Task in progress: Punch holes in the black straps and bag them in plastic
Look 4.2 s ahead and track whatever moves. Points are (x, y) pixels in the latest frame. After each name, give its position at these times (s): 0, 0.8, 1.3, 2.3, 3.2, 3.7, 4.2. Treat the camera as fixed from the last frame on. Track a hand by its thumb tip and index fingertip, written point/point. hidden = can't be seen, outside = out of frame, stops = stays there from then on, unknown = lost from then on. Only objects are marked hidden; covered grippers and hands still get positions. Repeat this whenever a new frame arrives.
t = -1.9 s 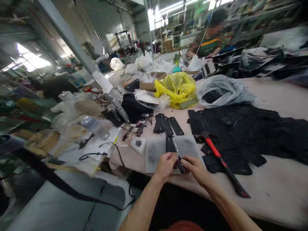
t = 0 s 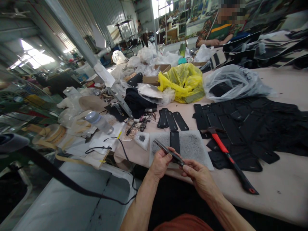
metal hole punch: (168, 151) (157, 143) (157, 134) (164, 135) (163, 134) (170, 137) (171, 138)
black strap piece: (175, 142) (175, 146) (175, 153) stops
left hand: (173, 155)/(173, 151) (164, 145)/(161, 143) (163, 137)/(161, 135) (168, 139)/(170, 137) (168, 137)/(170, 136) (171, 140)/(173, 138) (171, 140)/(173, 138)
right hand: (184, 166)/(182, 163) (180, 159)/(179, 153) (179, 171)/(172, 157) (180, 170)/(173, 157) (180, 170)/(174, 157) (180, 170)/(174, 157) (214, 149)/(215, 144)

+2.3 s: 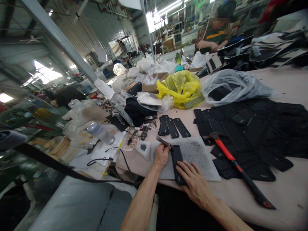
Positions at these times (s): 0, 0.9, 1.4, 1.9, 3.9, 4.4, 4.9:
metal hole punch: (165, 143) (164, 143) (171, 145) (173, 146) (173, 143) (172, 143) (160, 136)
red and black claw hammer: (234, 164) (234, 164) (234, 164) (233, 161) hidden (235, 162) (238, 169)
left hand: (169, 147)/(172, 145) (169, 146)/(171, 145) (172, 148)/(175, 147) (172, 149)/(175, 146) (173, 149)/(175, 146) (172, 148)/(174, 147) (165, 139)/(167, 141)
right hand: (185, 182)/(175, 168) (184, 181)/(176, 167) (184, 181)/(176, 167) (217, 157)/(219, 152) unknown

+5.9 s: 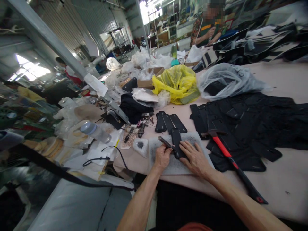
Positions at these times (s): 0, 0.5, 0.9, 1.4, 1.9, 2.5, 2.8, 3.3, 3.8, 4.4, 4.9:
metal hole punch: (167, 143) (168, 145) (170, 147) (175, 150) (176, 147) (176, 146) (176, 147) (177, 147) (175, 145) (173, 145) (162, 140)
red and black claw hammer: (232, 161) (232, 161) (232, 161) (232, 161) (232, 159) (234, 149) (233, 149) (233, 150) (232, 151) (231, 162) (231, 162)
left hand: (171, 148)/(174, 146) (173, 150)/(176, 148) (174, 151)/(177, 149) (175, 152)/(178, 150) (175, 152)/(178, 150) (175, 153)/(178, 150) (175, 153)/(178, 150) (176, 153)/(178, 150) (175, 153)/(178, 151) (175, 152)/(177, 151) (165, 145)/(167, 146)
right hand: (182, 157)/(179, 146) (181, 156)/(178, 144) (182, 156)/(178, 144) (182, 156)/(179, 146) (227, 157)/(232, 159) (228, 145)/(228, 154) unknown

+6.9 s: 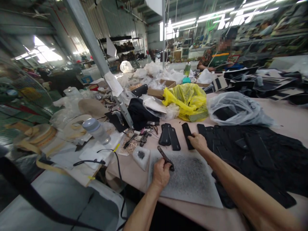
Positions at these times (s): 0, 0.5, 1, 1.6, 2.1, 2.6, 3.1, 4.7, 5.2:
metal hole punch: (166, 158) (165, 157) (173, 153) (171, 155) (173, 156) (174, 156) (175, 156) (182, 158) (182, 159)
black strap piece: (188, 136) (185, 185) (182, 184) stops
left hand: (168, 164)/(170, 165) (168, 164)/(170, 165) (176, 160)/(179, 160) (176, 161)/(178, 160) (177, 161)/(180, 160) (178, 161)/(181, 160) (178, 162)/(182, 161) (180, 164)/(183, 161) (180, 164)/(183, 161)
right hand: (190, 137)/(191, 137) (188, 183)/(187, 174) (184, 185)/(185, 174) stops

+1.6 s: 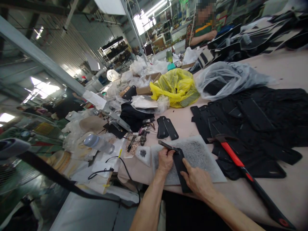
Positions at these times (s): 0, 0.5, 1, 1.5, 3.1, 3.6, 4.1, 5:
metal hole punch: (167, 146) (169, 147) (170, 147) (171, 146) (178, 147) (179, 147) (178, 146) (168, 140)
red and black claw hammer: (243, 169) (243, 169) (243, 169) (243, 169) hidden hidden hidden (234, 162)
left hand: (172, 150)/(175, 149) (174, 151)/(177, 149) (174, 150)/(177, 149) (175, 151)/(178, 149) (178, 152)/(180, 148) (178, 152)/(180, 149) (178, 152)/(180, 150) (172, 146)/(174, 147)

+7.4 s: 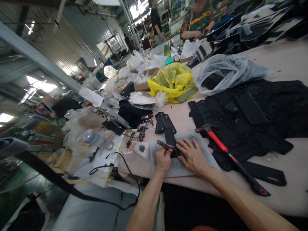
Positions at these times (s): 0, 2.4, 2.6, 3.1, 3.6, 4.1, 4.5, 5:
metal hole punch: (165, 146) (175, 148) (174, 146) (174, 148) (158, 140) (157, 144) stops
black strap piece: (171, 142) (171, 142) (171, 142) (171, 142) (171, 142) (171, 144) (189, 134) (221, 116)
left hand: (171, 149)/(173, 148) (174, 152)/(176, 150) (174, 152)/(176, 150) (174, 151)/(176, 150) (163, 144)/(165, 146) (161, 148)/(163, 149) stops

